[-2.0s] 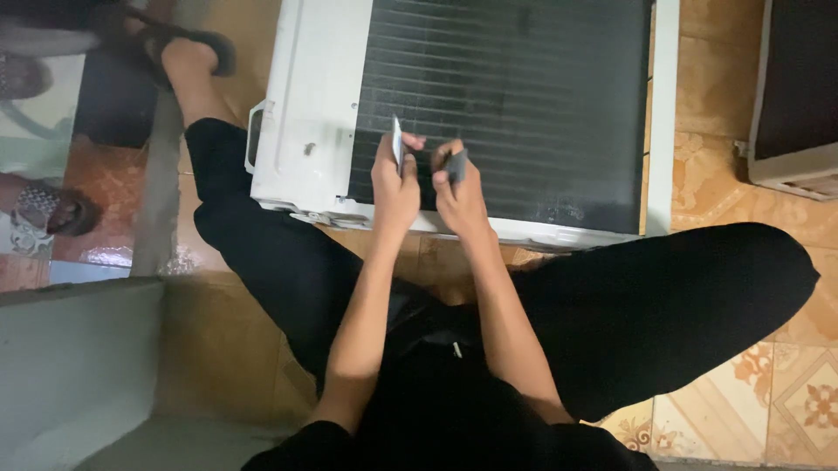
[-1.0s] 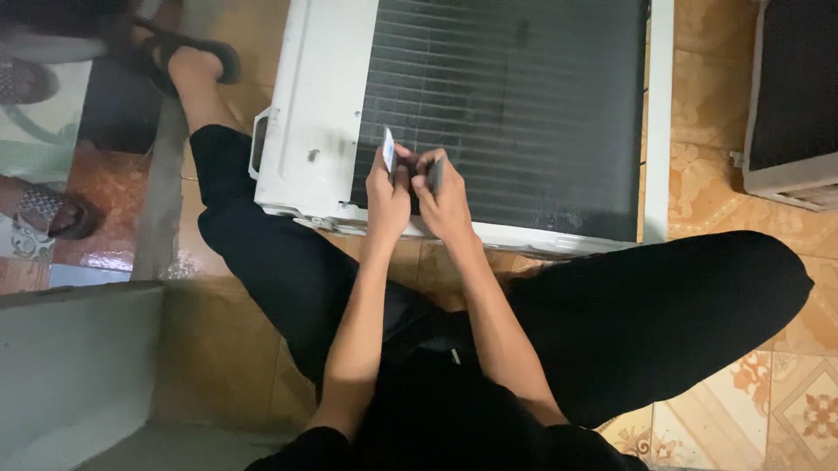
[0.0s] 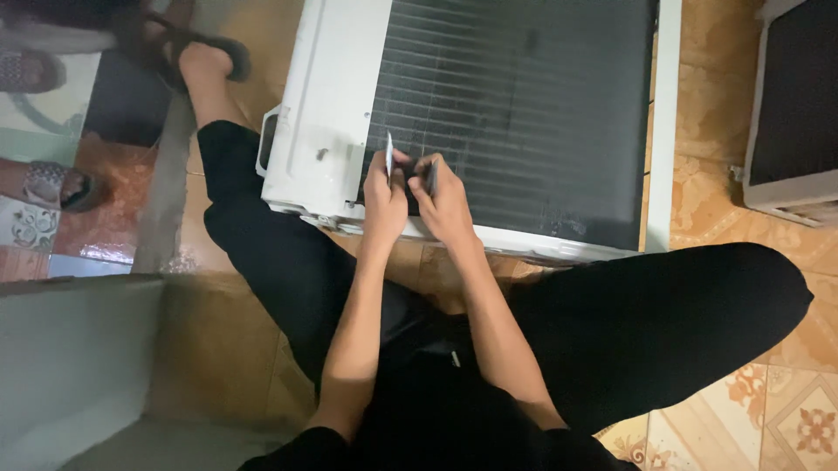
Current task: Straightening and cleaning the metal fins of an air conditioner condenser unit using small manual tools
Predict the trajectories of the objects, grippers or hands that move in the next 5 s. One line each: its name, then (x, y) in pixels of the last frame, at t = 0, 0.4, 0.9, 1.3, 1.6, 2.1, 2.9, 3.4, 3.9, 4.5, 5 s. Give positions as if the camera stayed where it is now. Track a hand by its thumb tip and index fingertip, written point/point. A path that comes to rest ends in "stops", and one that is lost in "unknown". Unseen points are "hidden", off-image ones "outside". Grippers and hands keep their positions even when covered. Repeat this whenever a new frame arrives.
thin metal blade with white and blue label: (389, 158) (383, 161) (388, 159) (386, 159) (378, 161) (378, 160) (364, 160) stops
plain grey metal blade: (432, 179) (431, 183) (417, 184) (416, 184) (423, 189) (418, 183) (407, 183) stops
left hand: (397, 170)/(408, 165) (392, 169)/(405, 161) (395, 178)/(402, 167) (396, 178)/(403, 167) (393, 172)/(400, 165) (390, 169)/(394, 158) (382, 168)/(388, 163) stops
right hand: (411, 174)/(417, 174) (407, 174)/(416, 175) (393, 177)/(407, 180) (394, 182)/(408, 182) (395, 182)/(408, 180) (391, 178)/(401, 177) (377, 182)/(393, 177) stops

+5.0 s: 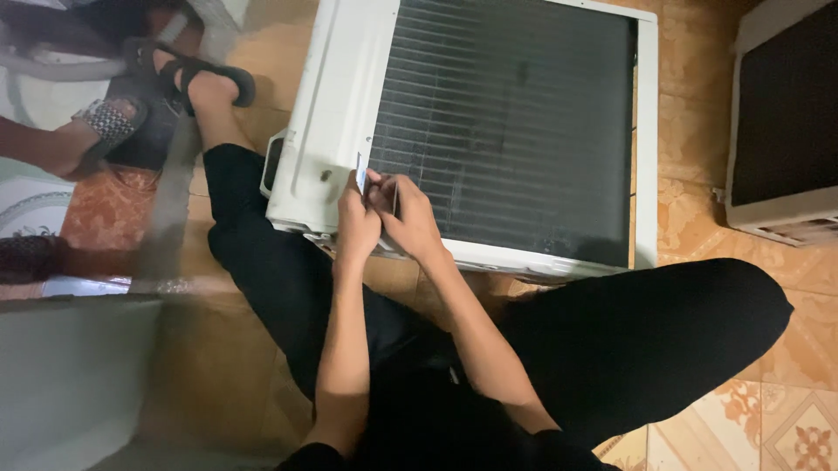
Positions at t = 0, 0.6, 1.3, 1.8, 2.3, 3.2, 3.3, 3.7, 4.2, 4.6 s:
thin metal blade with white and blue label: (361, 177) (349, 175) (354, 173) (348, 174) (397, 179) (430, 194) (431, 191) (439, 198) (439, 199) (434, 194)
plain grey metal blade: (395, 199) (384, 195) (384, 193) (383, 190) (503, 207) (501, 207) (501, 205) (502, 204) (468, 207) (497, 201)
left hand: (376, 190)/(379, 182) (366, 184)/(373, 178) (370, 186)/(373, 178) (365, 180)/(374, 164) (416, 181)/(421, 181) (452, 191)/(451, 185) (451, 190)/(448, 185) (451, 204)/(455, 190) (447, 211)/(451, 195) (447, 199)/(450, 190)
right hand: (372, 201)/(383, 198) (363, 196)/(376, 198) (358, 193)/(371, 193) (360, 189)/(365, 189) (481, 197)/(487, 191) (491, 190)/(482, 188) (492, 190)/(480, 186) (492, 186)/(474, 186) (461, 195)/(458, 199) (490, 187)/(476, 192)

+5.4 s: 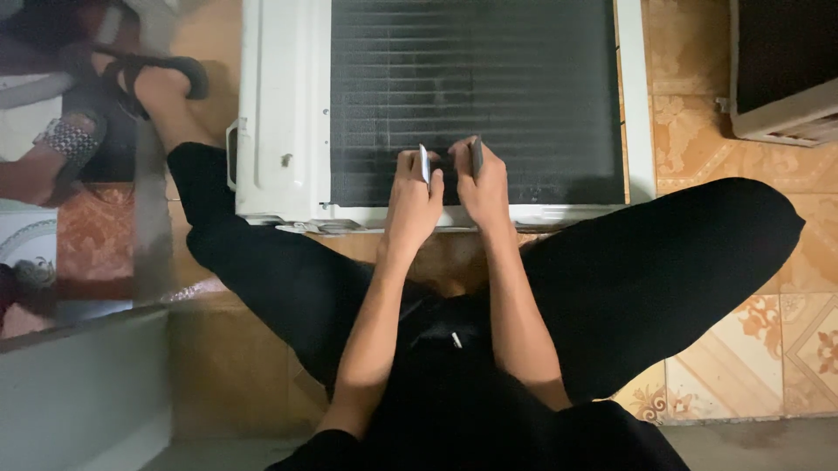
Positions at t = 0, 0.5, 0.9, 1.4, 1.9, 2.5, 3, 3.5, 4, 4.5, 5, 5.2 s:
thin metal blade with white and blue label: (426, 166) (425, 159) (442, 153) (433, 150) (434, 151) (438, 158) (436, 155) (447, 150) (456, 149) stops
plain grey metal blade: (477, 158) (485, 152) (473, 157) (469, 159) (474, 154) (479, 156) (500, 149) (493, 153) (498, 147) stops
left hand: (438, 170)/(438, 160) (438, 158)/(441, 151) (451, 161)/(446, 161) (446, 161)/(444, 155) (442, 157)/(446, 153) (450, 171)/(444, 159) (451, 156)/(450, 149) (455, 161)/(454, 156) (462, 163)/(460, 156) stops
right hand: (465, 147)/(450, 156) (476, 141)/(462, 152) (465, 148)/(455, 156) (460, 145)/(455, 154) (465, 142)/(455, 151) (463, 151)/(465, 155) (477, 140)/(469, 141) (473, 145)/(465, 145) (482, 142)/(477, 141) (480, 145)/(476, 144) (484, 142)/(481, 143) (480, 141)/(482, 147)

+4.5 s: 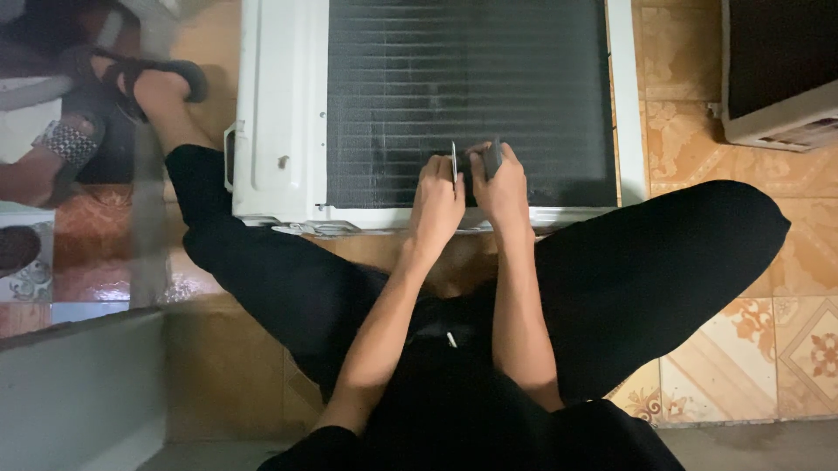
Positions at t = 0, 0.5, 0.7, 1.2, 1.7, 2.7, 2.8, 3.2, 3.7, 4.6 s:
thin metal blade with white and blue label: (454, 164) (453, 165) (454, 162) (442, 160) (448, 156) (424, 167) (438, 164) (444, 170) (441, 161) (432, 152)
plain grey metal blade: (492, 160) (497, 159) (495, 157) (494, 156) (475, 156) (486, 176) (495, 173) (483, 172) (490, 162) (490, 150)
left hand: (461, 174)/(456, 167) (462, 173)/(460, 168) (460, 172)/(459, 165) (452, 170)/(454, 164) (447, 188)/(452, 151) (437, 191)/(424, 166) (448, 187)/(437, 165) (444, 197)/(435, 164) (444, 188)/(433, 157) (445, 173)/(440, 152)
right hand: (477, 155)/(473, 154) (481, 153)/(478, 154) (477, 152)/(479, 157) (471, 152)/(462, 155) (459, 159)/(462, 164) (456, 166)/(458, 169) (464, 165)/(468, 172) (462, 173)/(461, 175) (461, 163)/(466, 159) (463, 148)/(462, 146)

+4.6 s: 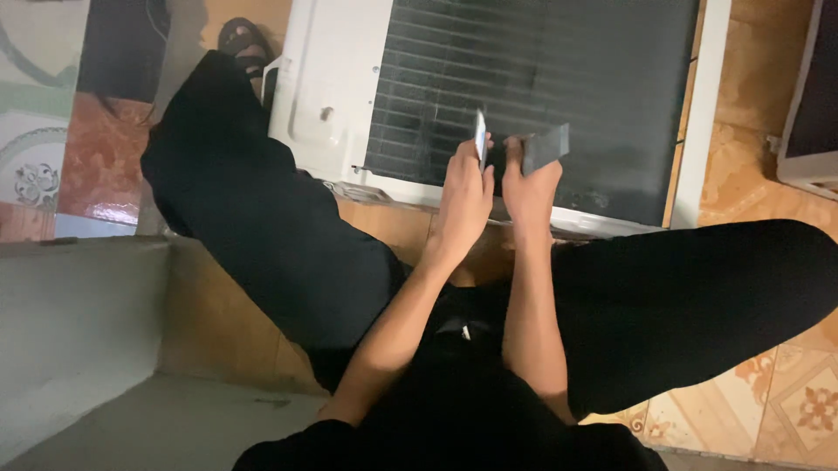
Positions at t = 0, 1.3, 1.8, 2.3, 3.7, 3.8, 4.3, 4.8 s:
thin metal blade with white and blue label: (481, 139) (493, 154) (488, 153) (491, 153) (481, 151) (481, 149) (480, 146) (466, 148)
plain grey metal blade: (542, 149) (535, 150) (550, 154) (549, 153) (569, 167) (564, 166) (554, 158) (548, 168)
left hand: (490, 165)/(490, 141) (493, 174)/(502, 148) (502, 172)/(503, 146) (507, 182)/(503, 136) (506, 171)/(495, 130) (504, 168)/(491, 128) (499, 167)/(490, 127) (478, 165)/(476, 132)
right hand: (514, 141)/(511, 138) (513, 142)/(502, 145) (521, 142)/(512, 146) (525, 143)/(520, 142) (554, 144)/(537, 142) (538, 146)/(528, 145) (535, 145)/(521, 142) (536, 154)/(516, 153)

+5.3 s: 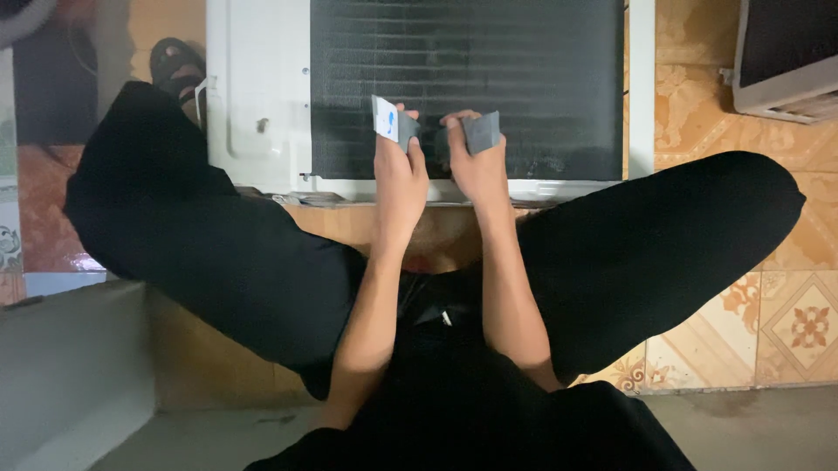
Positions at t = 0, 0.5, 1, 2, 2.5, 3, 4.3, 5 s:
thin metal blade with white and blue label: (393, 123) (416, 121) (421, 120) (417, 124) (419, 119) (426, 122) (412, 118) (419, 117)
plain grey metal blade: (478, 133) (451, 130) (450, 130) (453, 134) (453, 130) (456, 127) (483, 121) (481, 120)
left hand: (410, 138)/(402, 108) (422, 146)/(421, 99) (428, 150)/(428, 97) (425, 145)/(426, 108) (427, 143)/(425, 104) (430, 151)/(428, 106) (426, 138)/(424, 98) (427, 136)/(427, 97)
right hand: (455, 122)/(444, 125) (430, 120)/(428, 130) (428, 121)/(430, 130) (440, 119)/(429, 130) (438, 117)/(428, 127) (437, 116)/(428, 126) (463, 104)/(442, 116) (465, 105)/(443, 120)

